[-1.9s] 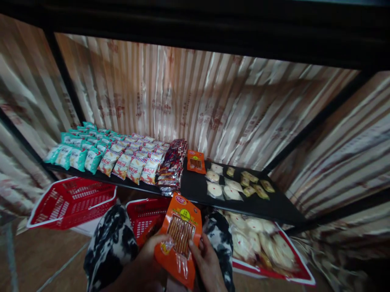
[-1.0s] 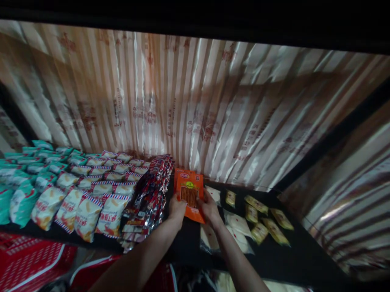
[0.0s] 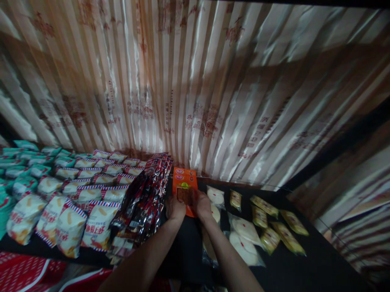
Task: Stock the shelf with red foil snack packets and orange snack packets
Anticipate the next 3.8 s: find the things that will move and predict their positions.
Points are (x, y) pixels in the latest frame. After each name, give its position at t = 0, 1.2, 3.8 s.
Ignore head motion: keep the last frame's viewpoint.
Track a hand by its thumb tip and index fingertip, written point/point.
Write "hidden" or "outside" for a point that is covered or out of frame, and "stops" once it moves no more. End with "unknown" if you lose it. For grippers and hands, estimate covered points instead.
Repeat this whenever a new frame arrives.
orange snack packet: (185, 193) (185, 193) (186, 182)
left hand: (179, 200)/(181, 198) (188, 246)/(191, 231) outside
right hand: (195, 194)/(192, 194) (192, 208)/(191, 200) unknown

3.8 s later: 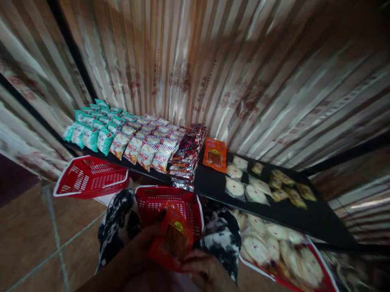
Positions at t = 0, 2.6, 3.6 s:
orange snack packet: (174, 238) (220, 160) (221, 161)
left hand: (166, 238)/(174, 232) (214, 162)/(214, 162) (213, 163)/(214, 162)
right hand: (184, 272)/(176, 276) (227, 163)/(225, 161) (229, 164)/(225, 163)

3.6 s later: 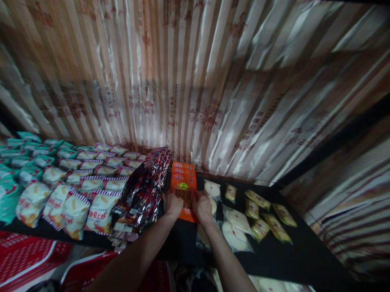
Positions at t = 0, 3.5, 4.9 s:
orange snack packet: (183, 196) (184, 181) (184, 181)
orange snack packet: hidden outside (186, 215)
left hand: (177, 198)/(179, 194) outside (182, 211)/(177, 199)
right hand: (196, 196)/(193, 193) outside (198, 215)/(200, 206)

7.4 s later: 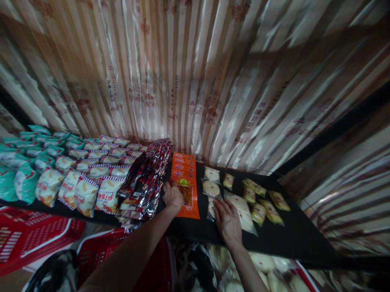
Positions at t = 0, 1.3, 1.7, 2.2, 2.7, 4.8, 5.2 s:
orange snack packet: (185, 195) (184, 175) stops
orange snack packet: hidden (135, 273) (129, 273) (121, 275) outside (184, 205) (183, 205)
right hand: (214, 208)/(213, 202) (140, 257)/(137, 261) unknown

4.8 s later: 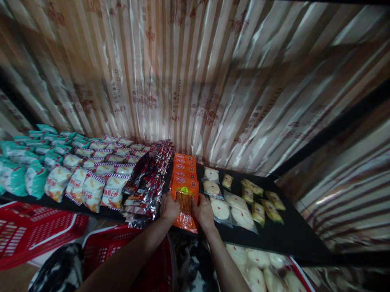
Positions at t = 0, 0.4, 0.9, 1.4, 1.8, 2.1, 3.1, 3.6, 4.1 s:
right hand: (196, 198)/(198, 195) (194, 200)/(197, 196) (195, 197)/(199, 191) (198, 189)/(198, 185) (198, 188)/(199, 182) (197, 187)/(199, 181) (195, 188)/(197, 182) stops

